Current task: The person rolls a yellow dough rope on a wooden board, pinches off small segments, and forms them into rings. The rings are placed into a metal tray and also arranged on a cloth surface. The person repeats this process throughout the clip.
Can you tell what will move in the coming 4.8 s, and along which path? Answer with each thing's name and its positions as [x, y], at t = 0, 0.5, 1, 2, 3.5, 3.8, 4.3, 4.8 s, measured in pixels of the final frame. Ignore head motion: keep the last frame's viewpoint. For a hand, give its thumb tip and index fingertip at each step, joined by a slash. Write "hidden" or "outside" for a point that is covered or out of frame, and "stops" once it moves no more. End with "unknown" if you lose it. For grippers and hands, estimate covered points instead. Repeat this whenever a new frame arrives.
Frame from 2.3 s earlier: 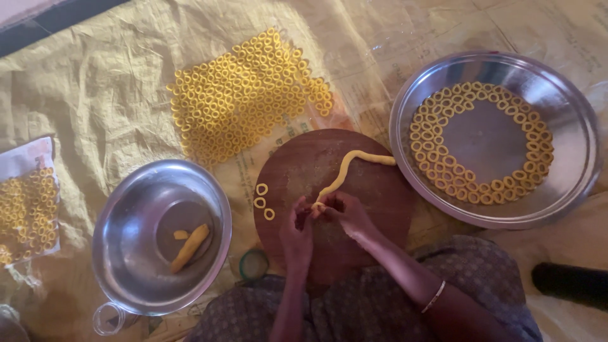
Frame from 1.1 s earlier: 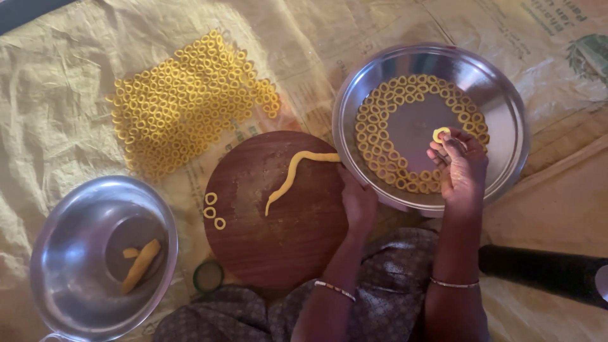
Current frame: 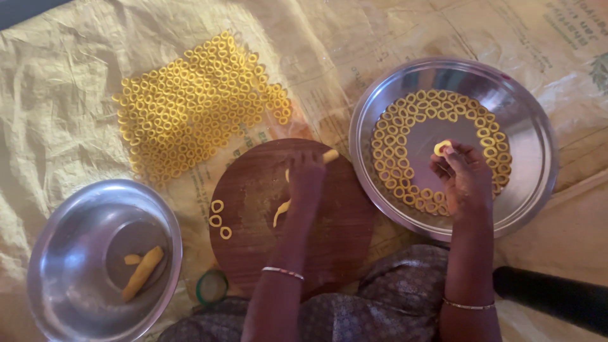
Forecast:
yellow dough rope: [289, 175] [272, 187] stops
wide steel tray of dough rings: [452, 149] [452, 149] [440, 155] [434, 160] stops
small yellow dough ring: [443, 148] [435, 151] [411, 171] [400, 176] hidden hidden hidden hidden
small yellow dough ring: [218, 206] [218, 206] [218, 206] [218, 206] [206, 207] [296, 192] [341, 179] [403, 181]
left hand: [318, 169]/[316, 156] [359, 193]/[339, 177] [355, 175]/[334, 153] [340, 198]/[336, 185] [206, 206]/[202, 204] [288, 197]/[286, 191] [336, 180]/[334, 179] [327, 208]/[321, 198]
right hand: [448, 152]/[451, 147] [441, 154]/[444, 150] [415, 167]/[420, 163] [405, 174]/[407, 169] [383, 164]/[382, 158] [339, 180]/[333, 171] [350, 175]/[344, 171] [401, 172]/[404, 168]

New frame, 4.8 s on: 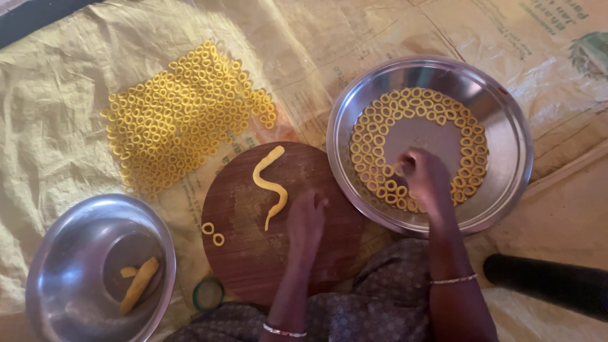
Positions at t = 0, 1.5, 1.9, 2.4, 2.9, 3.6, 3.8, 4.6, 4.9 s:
small yellow dough ring: [207, 228] [207, 228] [207, 228] [211, 217] [316, 190] [417, 172] [416, 173] [412, 176] hidden
left hand: [325, 202]/[319, 193] [324, 219]/[322, 202] [210, 228]/[206, 222] [212, 218]/[208, 216] [311, 193]/[307, 183] [334, 231]/[323, 217] [332, 230]/[323, 213] [335, 232]/[323, 214] [331, 226]/[321, 213]
right hand: [395, 162]/[398, 157] [403, 165]/[400, 158] [366, 165]/[361, 156] [352, 172]/[347, 162] [322, 187]/[317, 183] [421, 168]/[421, 164] stops

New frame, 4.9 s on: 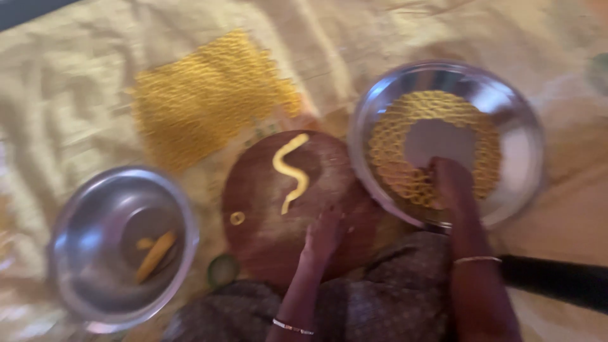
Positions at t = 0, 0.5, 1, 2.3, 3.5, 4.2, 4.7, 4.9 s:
yellow dough rope: [291, 172] [291, 172] [291, 172] [291, 172] [291, 172] [264, 174] [268, 199] [281, 194]
small yellow dough ring: [237, 218] [237, 220] [329, 196] [436, 178] hidden hidden hidden hidden
left hand: [343, 222]/[334, 208] [236, 221]/[233, 216] [325, 199]/[319, 187] [341, 227]/[333, 209] [267, 260]/[256, 228] [267, 236]/[257, 213] [266, 239]/[247, 216] [269, 242]/[249, 221]
right hand: [433, 172]/[432, 170] [387, 163]/[385, 158] [343, 191]/[335, 184] [444, 181]/[440, 174] [324, 196]/[303, 186] [280, 158]/[260, 151] [301, 178]/[286, 168] [323, 179]/[307, 166]

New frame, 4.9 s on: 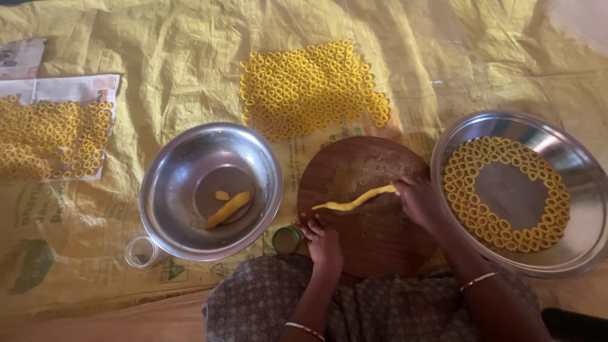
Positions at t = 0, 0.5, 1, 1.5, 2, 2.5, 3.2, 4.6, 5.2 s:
yellow dough rope: [362, 199] [367, 191] [369, 189] [372, 188] [367, 189] [369, 189] [371, 188] [368, 189] [367, 183]
right hand: [404, 196]/[391, 181] [338, 229]/[333, 203] [331, 211]/[329, 189] [329, 215]/[329, 192] [326, 217]/[324, 194] [329, 219]/[326, 196] [332, 213]/[329, 190] [328, 221]/[323, 199] [328, 211]/[327, 188]

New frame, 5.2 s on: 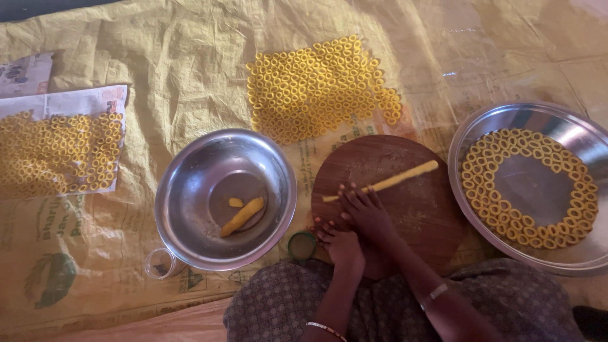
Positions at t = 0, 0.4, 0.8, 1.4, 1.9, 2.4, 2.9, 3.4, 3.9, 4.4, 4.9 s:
yellow dough rope: [384, 184] [383, 180] [382, 177] [385, 181] [388, 186] [388, 187] [392, 190] [394, 194] stops
right hand: [344, 214]/[342, 191] [344, 205]/[342, 182] [344, 203]/[343, 181] [348, 205]/[348, 182] [350, 211]/[353, 188] [352, 210]/[355, 188] [356, 215]/[360, 192] [361, 219]/[363, 196] [362, 220]/[365, 198] [365, 217]/[368, 194] [368, 218]/[371, 195]

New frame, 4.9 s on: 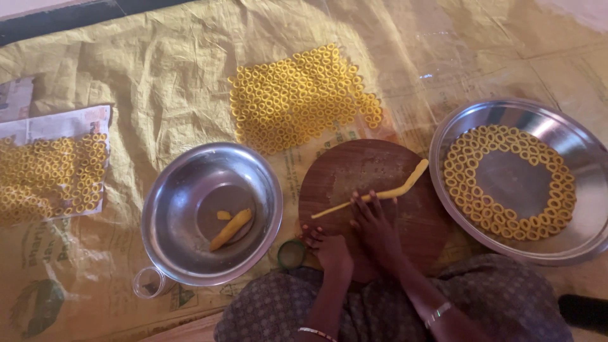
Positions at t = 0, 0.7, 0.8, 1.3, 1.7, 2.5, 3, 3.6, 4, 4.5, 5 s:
left hand: [340, 252]/[326, 235] [339, 252]/[325, 232] [339, 253]/[327, 234] [338, 255]/[320, 232] [338, 257]/[322, 233] [339, 257]/[326, 236] [338, 255]/[322, 233] [337, 256]/[323, 235] [323, 217]/[323, 204] [336, 214]/[331, 216] [339, 211]/[339, 217]
right hand: [353, 220]/[354, 198] [349, 208]/[352, 186] [353, 218]/[354, 196] [358, 220]/[358, 199] [357, 215]/[359, 194] [359, 203]/[364, 182] [370, 210]/[370, 187] [367, 211]/[368, 190] [374, 206]/[372, 190] [343, 230]/[344, 217] [358, 228]/[354, 222]

